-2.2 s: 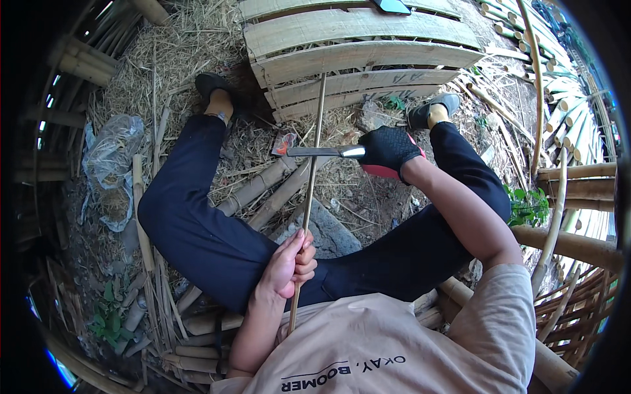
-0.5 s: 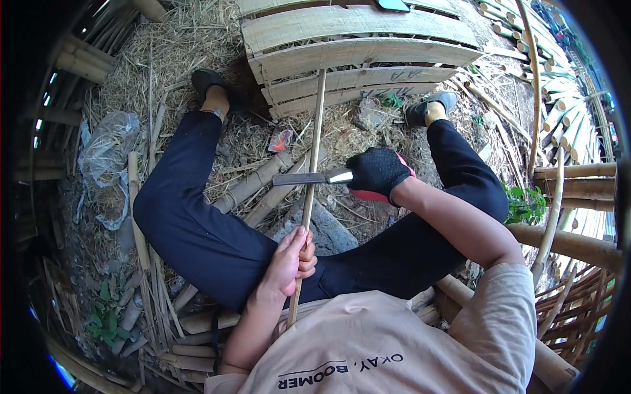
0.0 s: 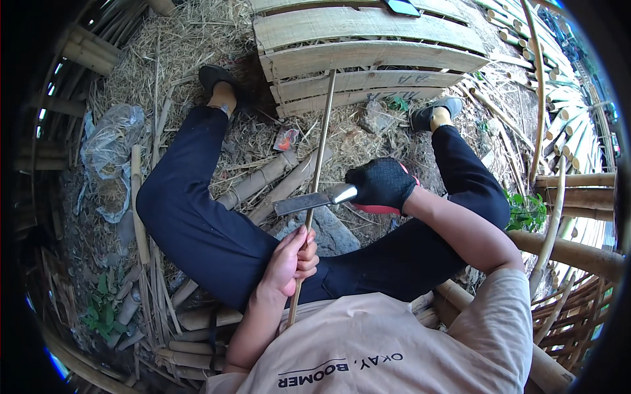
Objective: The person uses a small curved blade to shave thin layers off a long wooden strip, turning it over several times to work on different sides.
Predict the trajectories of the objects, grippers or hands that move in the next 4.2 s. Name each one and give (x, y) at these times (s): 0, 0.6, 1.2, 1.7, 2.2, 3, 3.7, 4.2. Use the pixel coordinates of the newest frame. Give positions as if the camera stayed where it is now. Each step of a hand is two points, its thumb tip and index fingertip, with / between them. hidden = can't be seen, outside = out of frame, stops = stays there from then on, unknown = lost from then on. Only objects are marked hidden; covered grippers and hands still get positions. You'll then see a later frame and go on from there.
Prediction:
small metal-collared knife: (329, 197) (349, 159) (345, 157) (338, 167) (341, 163) (325, 191) (341, 160) (334, 180)
left hand: (303, 226)/(308, 241) (305, 224)/(309, 242) (304, 224)/(308, 241) (305, 224)/(312, 237) (306, 224)/(312, 238) (308, 238)/(302, 228) (306, 240)/(301, 229) (303, 236)/(298, 229)
right hand: (354, 197)/(358, 186) (369, 173)/(369, 166) (371, 163)/(370, 158) (364, 176)/(366, 166) (369, 166)/(369, 160) (358, 193)/(358, 187) (373, 164)/(373, 158) (367, 182)/(366, 177)

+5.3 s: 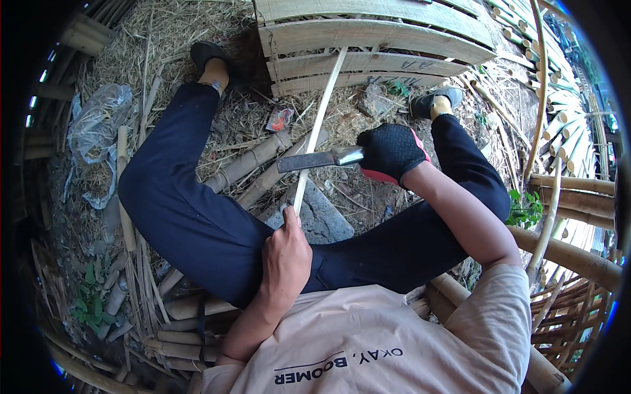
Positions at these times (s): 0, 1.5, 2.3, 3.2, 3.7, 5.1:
small metal-collared knife: (334, 158) (365, 110) (347, 108) (382, 88) (325, 142) (349, 125)
right hand: (368, 157)/(368, 151) (391, 118)/(391, 114) (374, 125)/(373, 120) (400, 106)/(399, 103) (347, 157)/(356, 145) (375, 140)/(381, 130)

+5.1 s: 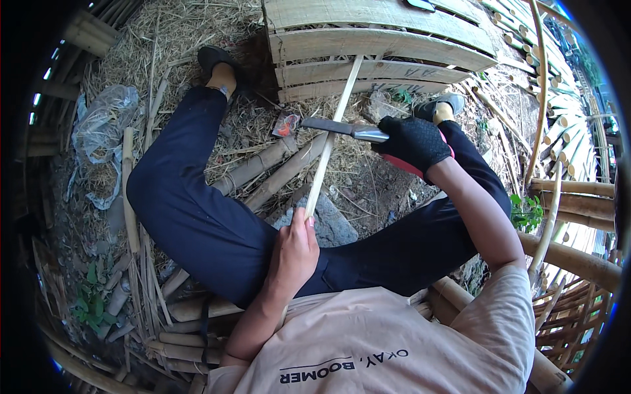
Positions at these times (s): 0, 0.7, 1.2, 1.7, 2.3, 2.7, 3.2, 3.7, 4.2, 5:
small metal-collared knife: (354, 131) (380, 107) (336, 183) (394, 98) (345, 169) (358, 144) (386, 111) (351, 143) (385, 111) (386, 99)
right hand: (379, 147)/(385, 137) (406, 124)/(407, 122) (371, 186)/(374, 178) (415, 118)/(417, 113) (377, 175)/(376, 169) (389, 147)/(390, 144) (398, 133)/(406, 126) (382, 150)/(383, 147) (398, 130)/(404, 125) (411, 117)/(412, 115)

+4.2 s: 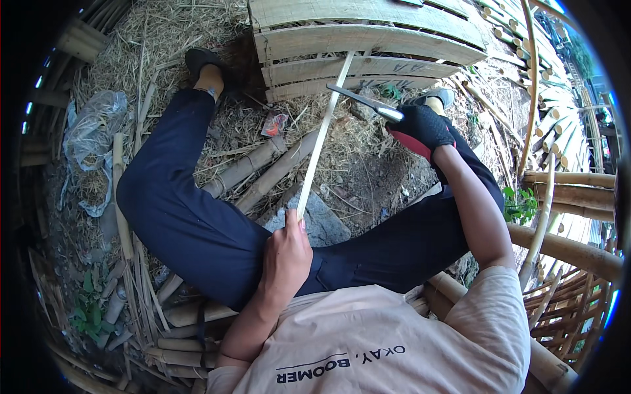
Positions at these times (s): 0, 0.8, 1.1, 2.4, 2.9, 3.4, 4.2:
small metal-collared knife: (376, 106) (376, 95) (351, 152) (333, 168) (353, 135) (332, 169) (327, 171)
right hand: (389, 125)/(395, 120) (402, 112)/(403, 110) (374, 169)/(379, 159) (368, 173)/(367, 166) (377, 150)/(383, 143) (367, 173)/(366, 167) (360, 174)/(363, 166)

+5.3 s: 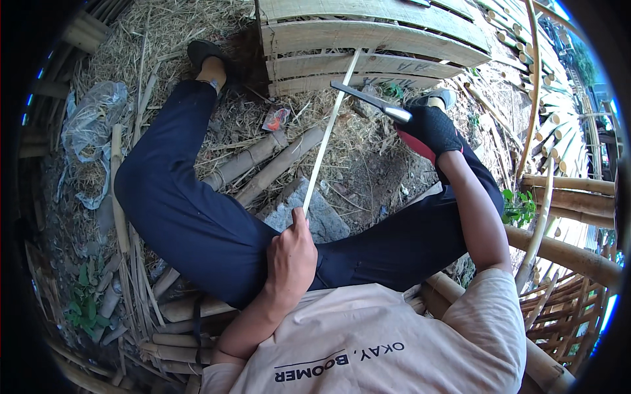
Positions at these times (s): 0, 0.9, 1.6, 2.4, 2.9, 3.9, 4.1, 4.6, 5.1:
small metal-collared knife: (384, 106) (338, 157) (332, 161) (392, 98) (337, 156) (333, 170) (332, 169) (376, 102) (332, 165)
right hand: (399, 124)/(404, 120) (376, 160)/(374, 155) (365, 171)/(365, 164) (411, 114)/(414, 112) (373, 163)/(371, 160) (370, 171)/(370, 164) (370, 171)/(368, 166) (402, 123)/(403, 120) (370, 169)/(370, 165)

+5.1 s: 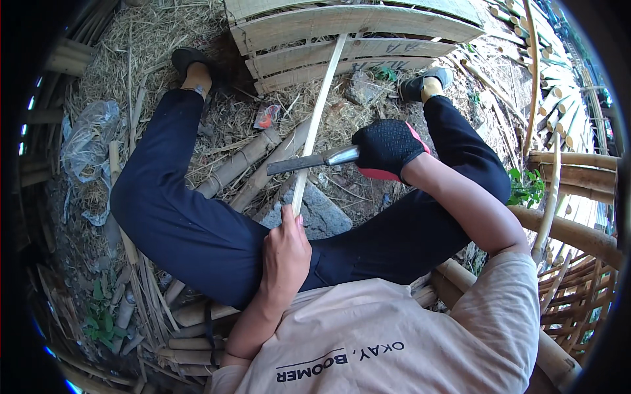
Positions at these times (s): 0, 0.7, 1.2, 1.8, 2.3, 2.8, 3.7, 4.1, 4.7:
long thin bamboo strip: (303, 171) (306, 172) (304, 172) (307, 172) (304, 172) (305, 172) (288, 173) (291, 174) (296, 173)
small metal-collared knife: (324, 159) (390, 73) (322, 161) (386, 77) (326, 163) (365, 87) (314, 155) (306, 165) (337, 114)
left hand: (302, 220)/(295, 207) (304, 220)/(298, 215) (302, 220)/(296, 216) (303, 222)/(297, 212) (302, 220)/(295, 211) (303, 216)/(299, 213) (280, 197)/(291, 204) (281, 200)/(290, 208) (288, 202)/(298, 211)
right hand: (365, 159)/(364, 154) (409, 92)/(409, 87) (360, 160)/(360, 154) (409, 94)/(409, 92) (362, 164)/(362, 158) (387, 105)/(391, 98) (342, 166)/(352, 153) (336, 173)/(345, 160) (367, 128)/(368, 124)

